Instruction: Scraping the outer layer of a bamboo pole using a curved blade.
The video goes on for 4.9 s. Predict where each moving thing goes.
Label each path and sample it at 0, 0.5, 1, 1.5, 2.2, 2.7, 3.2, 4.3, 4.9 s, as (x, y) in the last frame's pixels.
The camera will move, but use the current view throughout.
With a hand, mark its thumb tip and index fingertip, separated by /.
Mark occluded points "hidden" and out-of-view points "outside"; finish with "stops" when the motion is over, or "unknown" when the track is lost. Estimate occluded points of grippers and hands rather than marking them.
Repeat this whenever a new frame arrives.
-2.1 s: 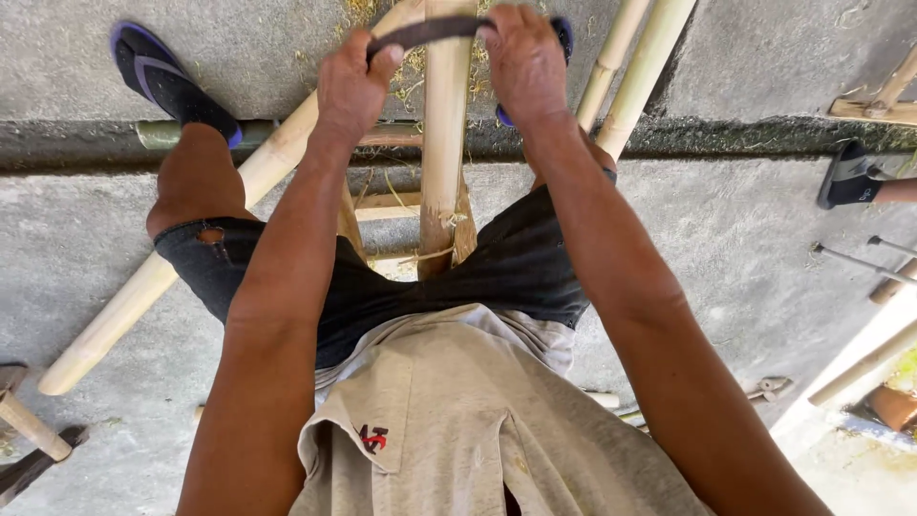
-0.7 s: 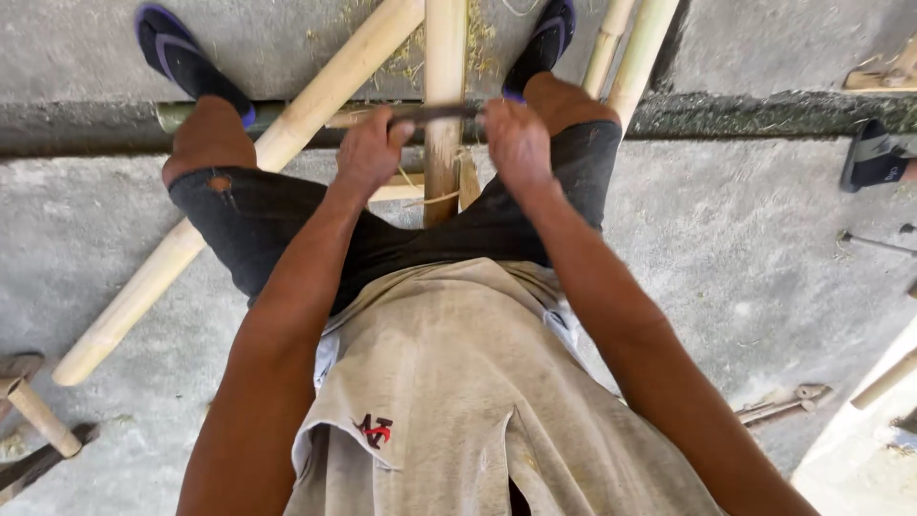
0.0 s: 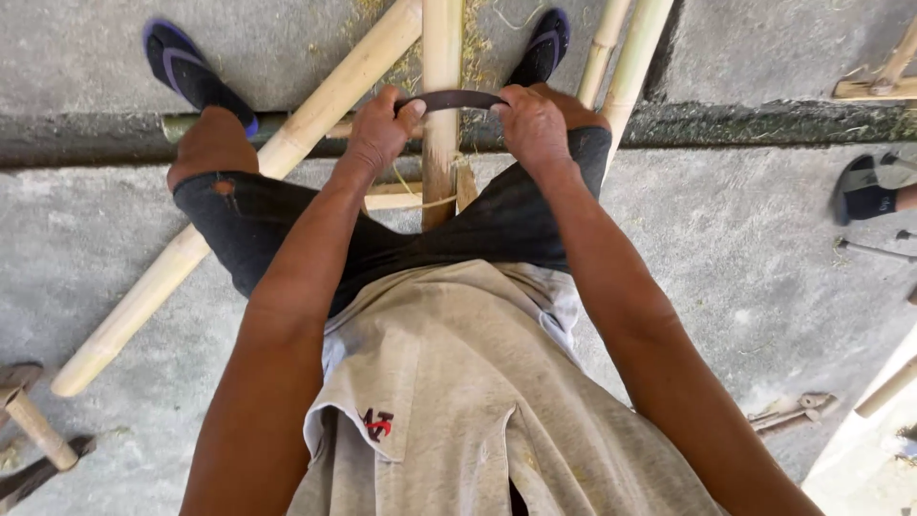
curved blade knife: (444, 99) (442, 91) (431, 93) (429, 104) (425, 88) (432, 85) (425, 125) (250, 32) (266, 34)
partly green bamboo pole: (441, 50) (441, 50) (441, 50) (441, 50) (441, 50) (441, 50) (441, 50) outside outside
left hand: (420, 118)/(405, 126) (420, 100)/(416, 98) (411, 108)/(407, 113) (410, 118)/(403, 124) (404, 104)/(398, 110) (409, 102)/(397, 102) (406, 138)/(401, 144) (257, 68)/(273, 83) (271, 63)/(285, 80)
right hand: (495, 113)/(505, 113) (481, 110)/(495, 105) (470, 114)/(487, 114) (465, 122)/(481, 124) (461, 102)/(477, 104) (466, 94)/(480, 95) (459, 138)/(477, 140) outside (432, 54)/(488, 22)

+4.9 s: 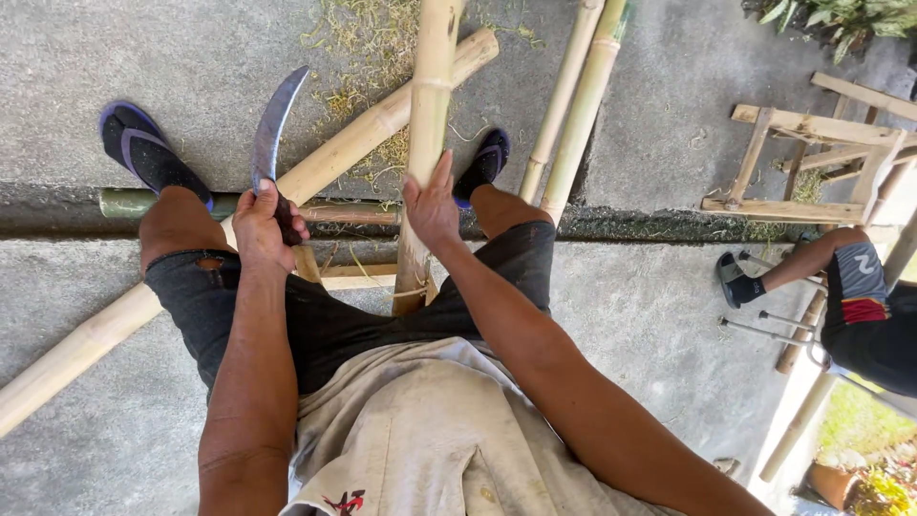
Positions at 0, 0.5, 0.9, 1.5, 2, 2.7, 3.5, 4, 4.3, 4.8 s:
curved blade knife: (265, 155) (393, 132) (407, 111) (302, 154) (251, 199) (266, 178) (283, 180) (311, 154) (361, 117) (416, 57)
partly green bamboo pole: (431, 93) (429, 68) (433, 59) (420, 92) (403, 124) (427, 46) outside outside outside (390, 55)
left hand: (267, 179)/(276, 193) (372, 161)/(371, 136) (371, 104)/(380, 108) (322, 174)/(319, 156) (300, 248)/(286, 236) (304, 227)/(295, 213) (311, 223)/(303, 209) (318, 186)/(316, 175) (350, 147)/(338, 137) (400, 63)/(381, 73)
right hand: (412, 175)/(457, 154) (397, 201)/(435, 183) (399, 200)/(437, 184) (392, 200)/(429, 182) (402, 263)/(416, 261) (403, 204)/(414, 188) (388, 164)/(412, 151) (385, 190)/(411, 173) (405, 171)/(443, 156) (448, 73)/(454, 45)

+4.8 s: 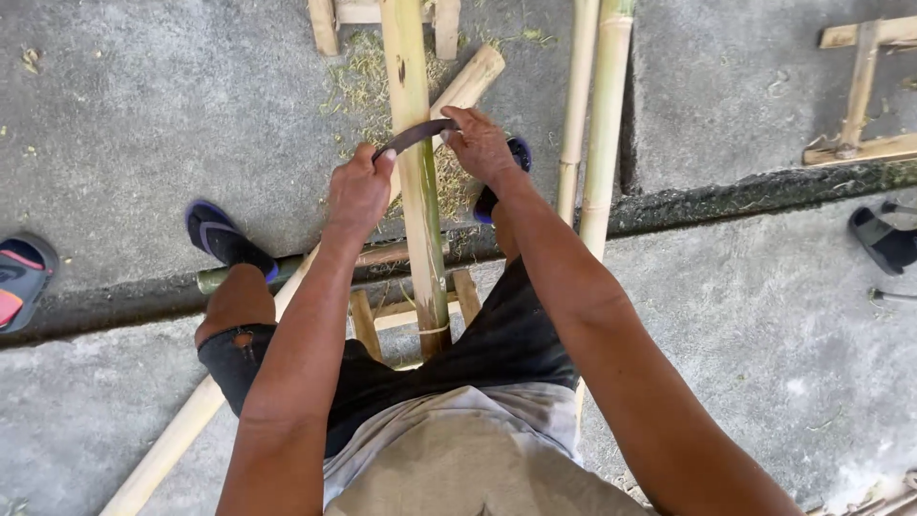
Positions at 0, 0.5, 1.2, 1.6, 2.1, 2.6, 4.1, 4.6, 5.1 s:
curved blade knife: (408, 136) (408, 123) (422, 200) (430, 257) (435, 316) (414, 151) (431, 297) (423, 178) (413, 154)
left hand: (388, 153)/(377, 163) (393, 138)/(381, 144) (411, 219)/(394, 223) (418, 277)/(403, 279) (424, 337)/(410, 338) (399, 163)/(385, 176) (426, 311)/(410, 311) (411, 188)/(396, 200) (398, 166)/(384, 173)
right hand: (445, 136)/(446, 109) (442, 117)/(442, 97) (455, 192)/(455, 177) (461, 248)/(462, 233) (465, 305)/(465, 297) (448, 151)/(453, 144) (467, 288)/(468, 273) (454, 179)/(458, 178) (441, 154)/(447, 153)

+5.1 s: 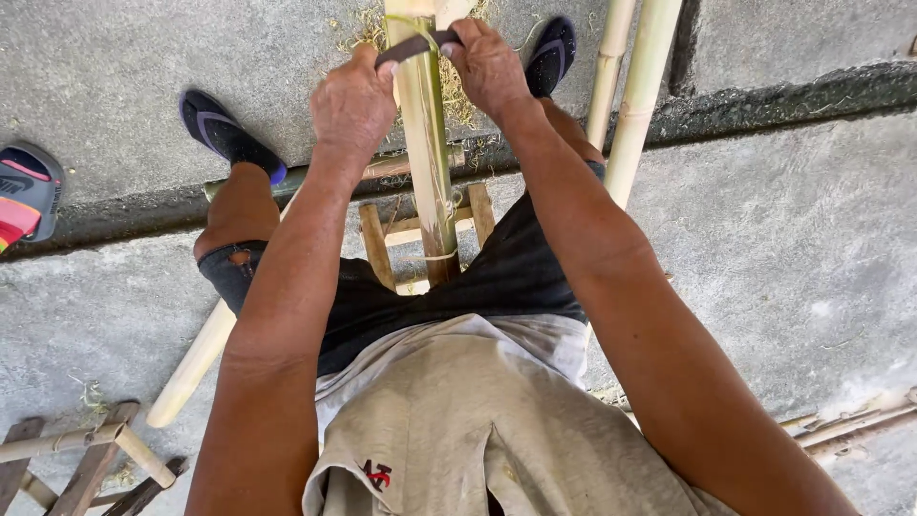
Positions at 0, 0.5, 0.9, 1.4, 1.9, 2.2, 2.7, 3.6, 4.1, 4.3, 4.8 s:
curved blade knife: (410, 47) (429, 151) (440, 220) (416, 94) (404, 55) (416, 127) (430, 225) (397, 39) (403, 106) (410, 151) (431, 228)
left hand: (390, 65)/(375, 75) (416, 170)/(399, 179) (428, 246)/(412, 249) (398, 110)/(382, 128) (385, 74)/(369, 83) (397, 144)/(382, 156) (419, 246)/(403, 250) (374, 55)/(360, 61) (383, 122)/(373, 123) (392, 167)/(380, 175) (416, 242)/(402, 246)
right hand: (447, 45)/(455, 44) (462, 146)/(469, 134) (474, 217)/(479, 212) (457, 93)/(465, 96) (446, 51)/(457, 49) (453, 125)/(466, 123) (467, 219)/(476, 213) (441, 39)/(457, 37) (446, 104)/(459, 97) (451, 150)/(464, 141) (470, 227)/(480, 220)

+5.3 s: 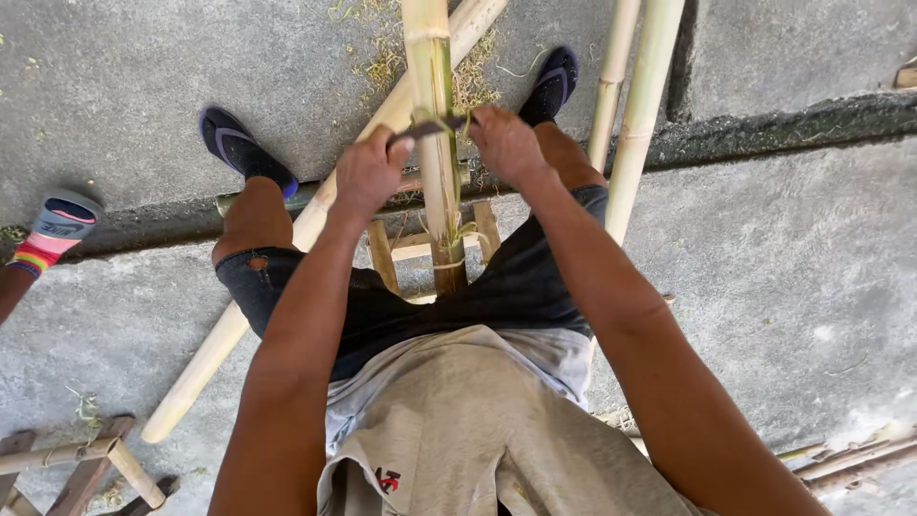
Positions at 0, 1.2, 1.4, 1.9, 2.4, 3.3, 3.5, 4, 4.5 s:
curved blade knife: (424, 129) (426, 147) (430, 167) (430, 223) (407, 62) (428, 175) (436, 207) (426, 147) (423, 160)
left hand: (408, 142)/(397, 155) (412, 161)/(396, 163) (416, 183)/(402, 186) (419, 235)/(404, 234) (394, 79)/(378, 85) (416, 187)/(402, 194) (424, 219)/(409, 220) (412, 159)/(399, 169) (408, 172)/(395, 186)
right hand: (470, 124)/(480, 128) (466, 147)/(480, 137) (472, 168)/(484, 158) (465, 220)/(481, 212) (447, 62)/(462, 49) (465, 175)/(477, 158) (472, 207)/(482, 193) (465, 146)/(477, 138) (458, 158)/(473, 154)

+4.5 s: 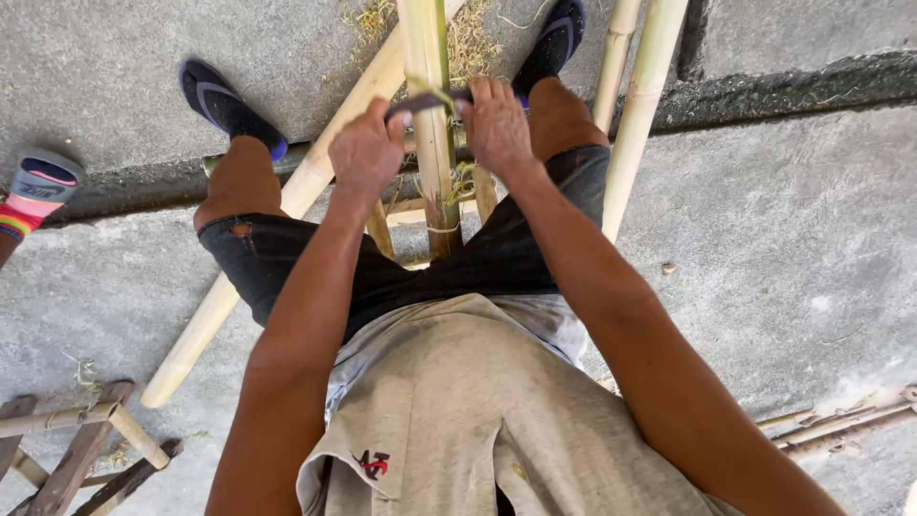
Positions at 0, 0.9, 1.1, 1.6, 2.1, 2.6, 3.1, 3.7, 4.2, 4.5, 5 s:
curved blade knife: (421, 102) (419, 111) (427, 182) (410, 45) (418, 124) (418, 115) (418, 147) (415, 104) (426, 194) (422, 102) (418, 157)
left hand: (405, 113)/(391, 129) (405, 124)/(393, 139) (415, 187)/(400, 197) (393, 62)/(381, 76) (402, 139)/(393, 149) (399, 124)/(385, 135) (400, 141)/(389, 150) (399, 118)/(384, 127) (413, 200)/(399, 203) (405, 113)/(391, 124) (404, 158)/(394, 161)
right hand: (458, 102)/(474, 99) (459, 111)/(476, 104) (466, 177)/(478, 166) (451, 53)/(468, 49) (457, 124)/(473, 116) (458, 105)/(473, 106) (460, 139)/(473, 122) (454, 105)/(467, 85) (471, 191)/(479, 168) (464, 102)/(475, 95) (462, 164)/(472, 152)

